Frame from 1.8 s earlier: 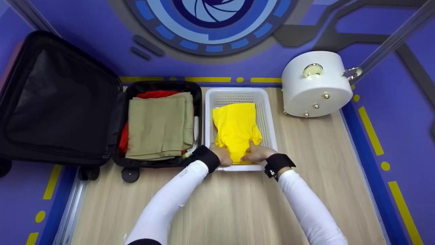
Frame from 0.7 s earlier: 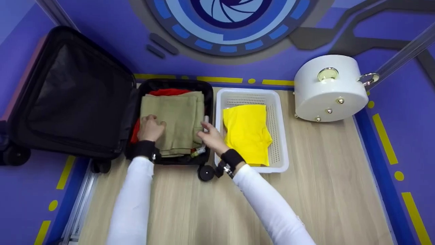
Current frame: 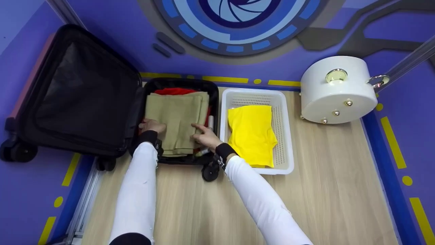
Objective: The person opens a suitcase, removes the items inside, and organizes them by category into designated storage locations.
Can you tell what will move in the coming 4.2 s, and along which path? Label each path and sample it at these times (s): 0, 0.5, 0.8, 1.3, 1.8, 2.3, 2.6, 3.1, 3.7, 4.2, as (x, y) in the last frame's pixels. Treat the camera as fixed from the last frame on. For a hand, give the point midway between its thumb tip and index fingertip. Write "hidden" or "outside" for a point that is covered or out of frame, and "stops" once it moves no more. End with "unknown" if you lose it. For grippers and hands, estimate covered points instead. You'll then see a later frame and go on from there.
khaki folded trousers: (177, 122) (178, 123) (178, 123) (179, 122) (185, 111) (236, 110) (254, 122) (254, 134) stops
left hand: (158, 126) (160, 131) (158, 127) (161, 123) (168, 105) (216, 104) (236, 117) (237, 135) (239, 149) (241, 148)
right hand: (194, 133) (196, 136) (200, 135) (202, 132) (213, 119) (264, 124) (282, 132) (282, 139) (263, 154) (264, 155)

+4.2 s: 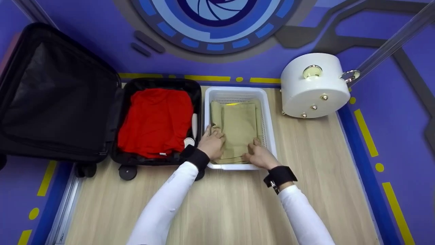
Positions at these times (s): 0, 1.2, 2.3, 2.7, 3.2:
red shirt: (156, 122) (161, 119) (166, 124) (166, 125) hidden
left hand: (226, 145) (142, 124) (157, 122) (158, 115) unknown
right hand: (248, 151) (184, 131) (182, 129) (185, 128) unknown

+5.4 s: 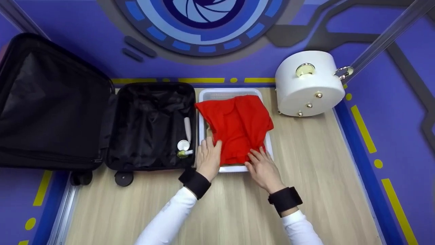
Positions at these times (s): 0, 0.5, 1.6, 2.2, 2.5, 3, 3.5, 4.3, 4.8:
red shirt: (236, 128) (236, 129) (232, 132) (235, 114) stops
white plastic basket: (235, 129) (235, 129) (235, 129) (235, 129) (235, 129) (234, 113) stops
left hand: (221, 151) (224, 154) (220, 123) (196, 156) stops
right hand: (249, 161) (246, 156) (244, 127) (233, 166) (227, 170) (226, 148) (235, 138) (344, 69) (339, 81)

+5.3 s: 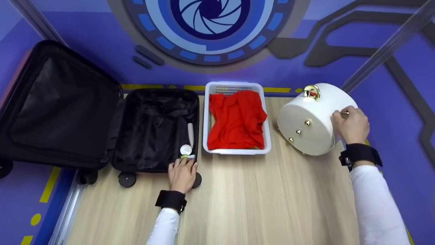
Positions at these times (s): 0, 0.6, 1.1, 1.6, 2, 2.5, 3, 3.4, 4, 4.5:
round white cosmetics organizer with gold ears: (316, 119) (318, 159) (313, 173) stops
white arched top drawer with gold knob: (308, 123) (304, 163) (294, 175) (294, 175) (294, 175) (296, 175) (292, 183) (286, 186) stops
white rectangular middle drawer with gold knob: (299, 132) (295, 170) (285, 181) (285, 181) (285, 181) hidden hidden hidden hidden hidden
left hand: (198, 163) (199, 164) (199, 163) (243, 165) (281, 174) (298, 179) (284, 186) (273, 192) (252, 174) (194, 152)
right hand: (341, 115) (341, 162) (332, 177) (333, 153) stops

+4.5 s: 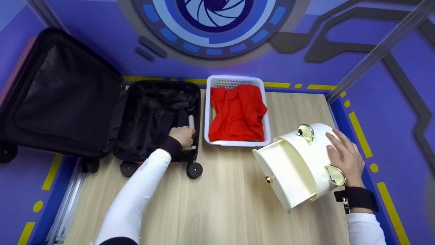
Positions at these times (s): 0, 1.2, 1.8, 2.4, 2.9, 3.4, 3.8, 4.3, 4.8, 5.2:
white arched top drawer with gold knob: (285, 174) (285, 174) (285, 174) (285, 174) (285, 174) (285, 174) (285, 174) (287, 174) (289, 172) (296, 168)
small yellow-green bottle with white cap: (190, 148) (198, 124) (280, 156) hidden hidden (286, 176) (286, 176) (286, 176) (286, 176) hidden
left hand: (195, 143) (204, 124) (284, 159) (292, 181) (299, 170) (260, 170) (266, 184) (270, 182) (278, 178) (293, 170)

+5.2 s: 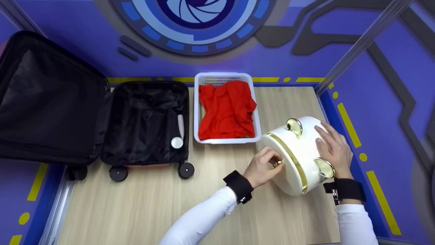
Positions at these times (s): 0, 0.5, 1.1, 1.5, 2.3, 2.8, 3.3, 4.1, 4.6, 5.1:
white rectangular middle drawer with gold knob: hidden hidden (276, 167) (277, 168) (268, 174) stops
small round white jar: (177, 143) (177, 143) (177, 143) (177, 143) (177, 143) (177, 143) (177, 143) (178, 134) (180, 116) (240, 140)
left hand: (283, 165) (287, 163) (277, 168) (274, 172) (250, 184) (235, 164) (186, 136) (182, 139) (191, 118) (250, 143)

